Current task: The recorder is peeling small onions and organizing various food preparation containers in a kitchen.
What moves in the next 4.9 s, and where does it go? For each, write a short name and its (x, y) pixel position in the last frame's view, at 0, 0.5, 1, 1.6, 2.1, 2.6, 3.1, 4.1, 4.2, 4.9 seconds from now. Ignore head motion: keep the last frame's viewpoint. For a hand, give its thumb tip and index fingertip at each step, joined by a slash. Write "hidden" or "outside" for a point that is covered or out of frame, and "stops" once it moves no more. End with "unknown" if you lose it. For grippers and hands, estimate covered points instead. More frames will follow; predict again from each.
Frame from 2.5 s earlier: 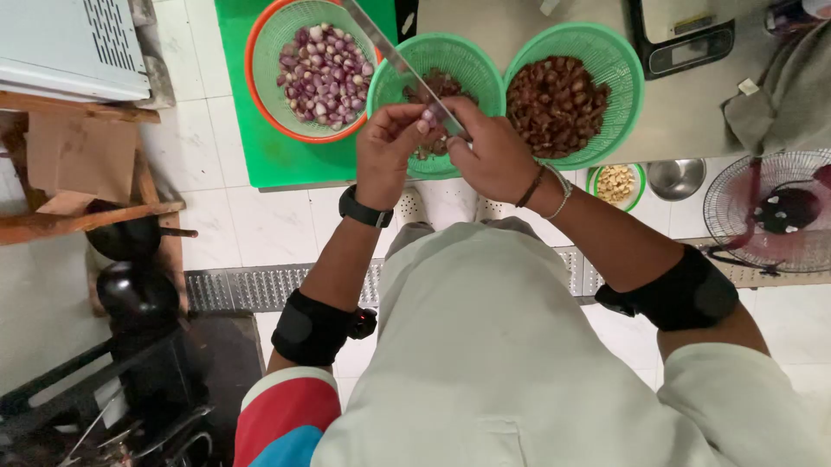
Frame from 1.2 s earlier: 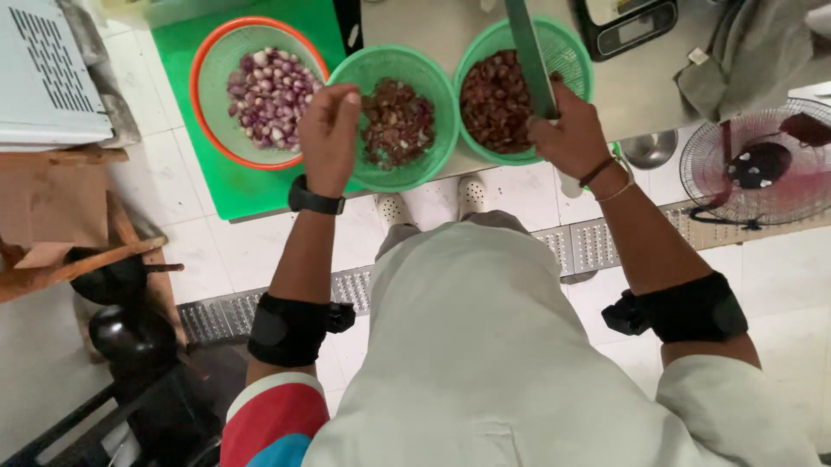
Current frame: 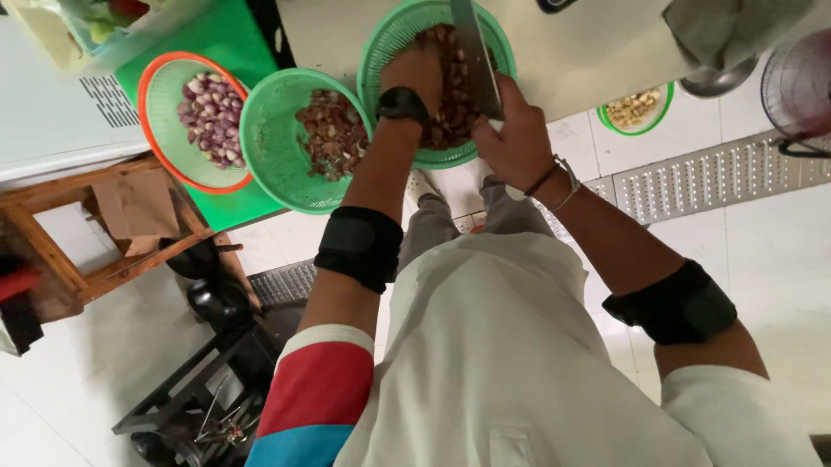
large kitchen knife with white handle: (480, 71) (422, 82) (208, 181) (211, 164) (210, 144) (205, 143) (210, 139) (215, 143) (206, 152) (203, 168)
small reddish-purple shallot: hidden (339, 131) (264, 186) (269, 172) (262, 158) (268, 158) (271, 164) (262, 169) (266, 164) (241, 170)
left hand: (431, 74)/(429, 60) (345, 136)/(350, 125) (256, 188)/(247, 171) (265, 175)/(260, 164) (253, 164)/(255, 147) (262, 164)/(261, 152) (266, 173)/(266, 151) (259, 176)/(248, 151) (260, 171)/(258, 150) (240, 178)/(230, 165)
right hand: (481, 118)/(486, 70) (435, 140)/(434, 104) (270, 219)/(241, 179) (265, 202)/(241, 174) (261, 190)/(238, 158) (259, 184)/(233, 158) (268, 188)/(246, 163) (268, 185)/(260, 161) (259, 194)/(249, 169) (262, 205)/(233, 166)

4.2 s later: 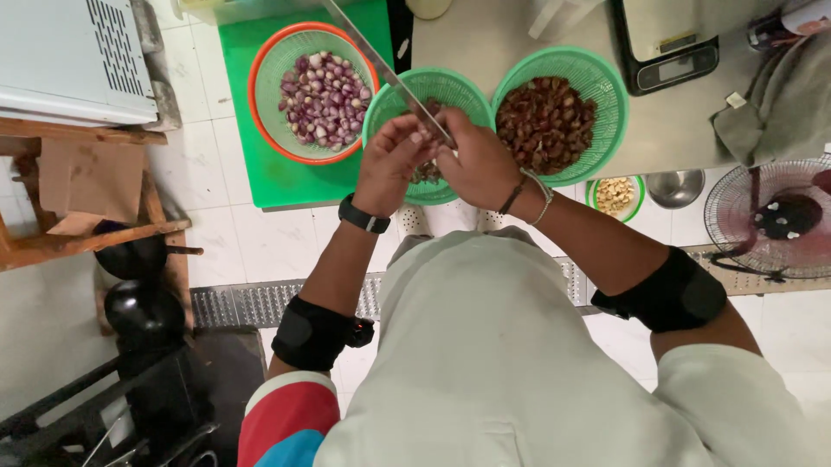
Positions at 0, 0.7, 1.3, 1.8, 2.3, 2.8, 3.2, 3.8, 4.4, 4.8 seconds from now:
large kitchen knife with white handle: (409, 96) (402, 109) (417, 93) (404, 125) (412, 95) (391, 109) (409, 102) (421, 97) (417, 105) (395, 120)
left hand: (416, 136)/(417, 118) (405, 135)/(399, 120) (407, 141)/(410, 130) (410, 133)/(405, 121) (409, 130)/(405, 120) (405, 130)/(403, 122) (402, 130)/(404, 122) (407, 130)/(414, 116) stops
right hand: (441, 148)/(438, 123) (444, 158)/(429, 116) (449, 145)/(426, 124) (445, 158)/(427, 114) (442, 145)/(422, 107) (435, 150)/(421, 114) (440, 146)/(422, 110) (450, 145)/(430, 108) (449, 147)/(429, 112) (448, 157)/(425, 127)

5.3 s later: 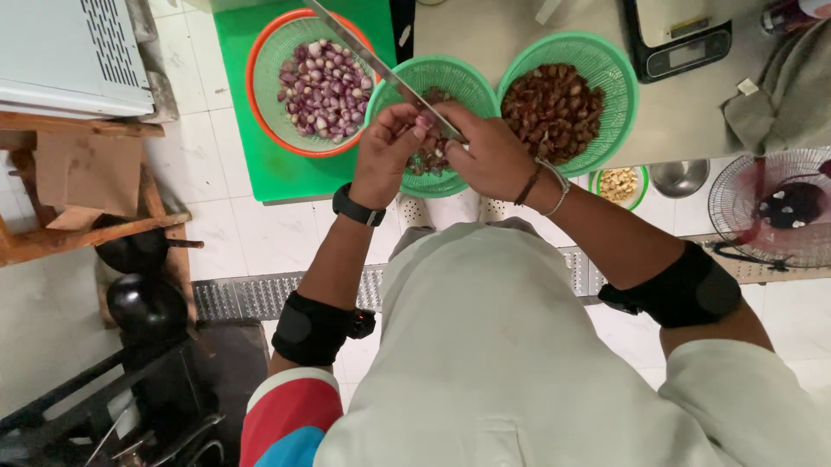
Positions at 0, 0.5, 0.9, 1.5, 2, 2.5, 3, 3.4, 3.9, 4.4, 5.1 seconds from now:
large kitchen knife with white handle: (412, 96) (441, 83) (427, 90) (414, 94) (422, 92) (427, 89) (418, 92) (414, 89) (421, 86) (413, 91) (417, 95)
small reddish-purple shallot: (423, 122) (366, 112) hidden hidden hidden hidden hidden hidden hidden hidden hidden
small pale pink shallot: hidden hidden hidden (423, 123) (423, 115) (423, 115) (419, 113) (423, 113) (421, 110) (391, 113) (394, 119)
left hand: (419, 128)/(419, 113) (363, 109)/(361, 93) (306, 104)/(333, 89) (417, 124)/(419, 97) (417, 121)/(422, 104) (415, 115)/(427, 98) (411, 114)/(417, 101) (414, 114)/(421, 101) (411, 113)/(419, 94) (386, 116)/(383, 95) (388, 121)/(379, 95)
right hand: (451, 143)/(430, 109) (463, 131)/(442, 99) (461, 142)/(466, 103) (441, 153)/(434, 126) (449, 141)/(436, 103) (450, 136)/(436, 93) (446, 141)/(435, 103) (444, 130)/(431, 99) (444, 129)/(431, 93) (446, 139)/(435, 94) (443, 141)/(429, 100)

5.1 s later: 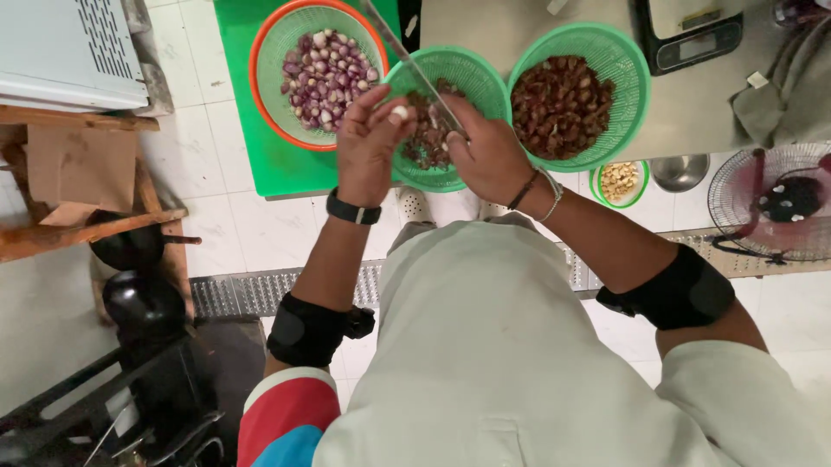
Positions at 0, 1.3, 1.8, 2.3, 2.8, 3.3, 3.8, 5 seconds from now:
large kitchen knife with white handle: (427, 88) (668, 93) (566, 70) (438, 103) (454, 97) (449, 88) (440, 99) (437, 99)
small reddish-brown shallot: hidden hidden (539, 120) (444, 134) (457, 134) (448, 133) (441, 127) (436, 124)
left hand: (395, 115)/(385, 89) (569, 115)/(583, 93) (540, 133)/(546, 102) (440, 136)/(436, 129) (450, 135)/(450, 128) (441, 137)/(440, 127) (423, 124)/(438, 115) (428, 127)/(433, 112)
right hand: (453, 135)/(439, 94) (663, 144)/(656, 117) (578, 128)/(571, 99) (475, 147)/(466, 113) (480, 149)/(465, 119) (462, 144)/(453, 133) (467, 147)/(457, 123) (464, 144)/(453, 109)

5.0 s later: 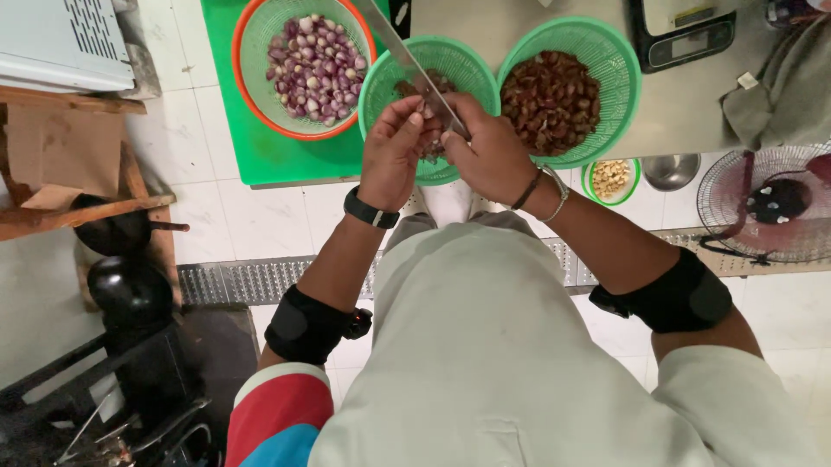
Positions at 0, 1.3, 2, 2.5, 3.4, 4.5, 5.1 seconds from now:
large kitchen knife with white handle: (423, 86) (438, 82) (441, 78) (456, 68) (417, 86) (457, 70) (418, 104)
left hand: (415, 115)/(421, 99) (426, 119)/(429, 97) (416, 115)/(426, 108) (413, 121)/(415, 99) (426, 116)/(404, 113) (430, 119)/(437, 109) (425, 118)/(421, 112)
right hand: (450, 133)/(440, 96) (451, 136)/(445, 120) (454, 129)/(446, 110) (459, 119)/(451, 100) (449, 134)/(437, 99) (459, 128)/(452, 115) (457, 140)/(449, 85)

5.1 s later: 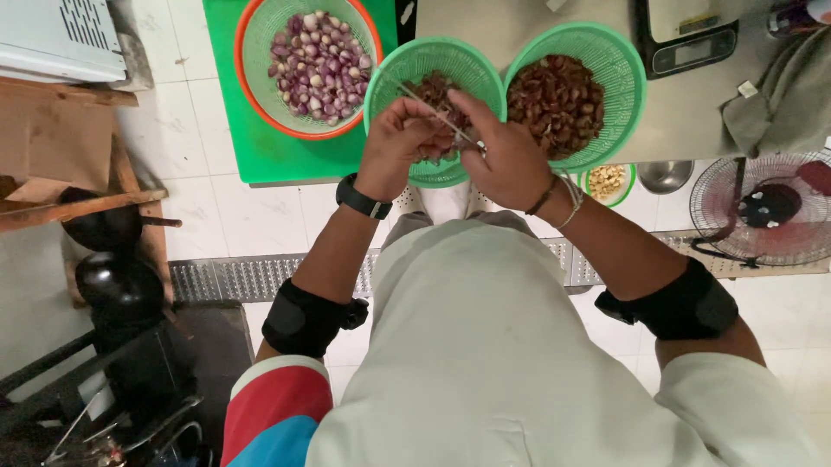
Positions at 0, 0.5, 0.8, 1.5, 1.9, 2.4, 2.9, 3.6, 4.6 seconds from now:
large kitchen knife with white handle: (427, 108) (447, 81) (447, 79) (432, 88) (491, 80) (727, 145) (719, 147) (723, 144) (700, 138)
small reddish-brown shallot: (441, 121) (445, 127) (440, 119) (404, 122) hidden hidden hidden hidden hidden
left hand: (432, 121)/(428, 115) (434, 125)/(437, 120) (428, 121)/(437, 112) (394, 123)/(399, 108) (362, 93)/(348, 61) (568, 151)/(577, 139) (566, 145)/(580, 127) (595, 73)/(605, 67) (574, 115)/(581, 103)
right hand: (466, 145)/(459, 90) (462, 133)/(457, 111) (466, 138)/(454, 120) (464, 137)/(459, 100) (505, 138)/(513, 102) (683, 176)/(714, 150) (687, 169)/(709, 153) (691, 170)/(708, 153) (676, 175)/(691, 155)

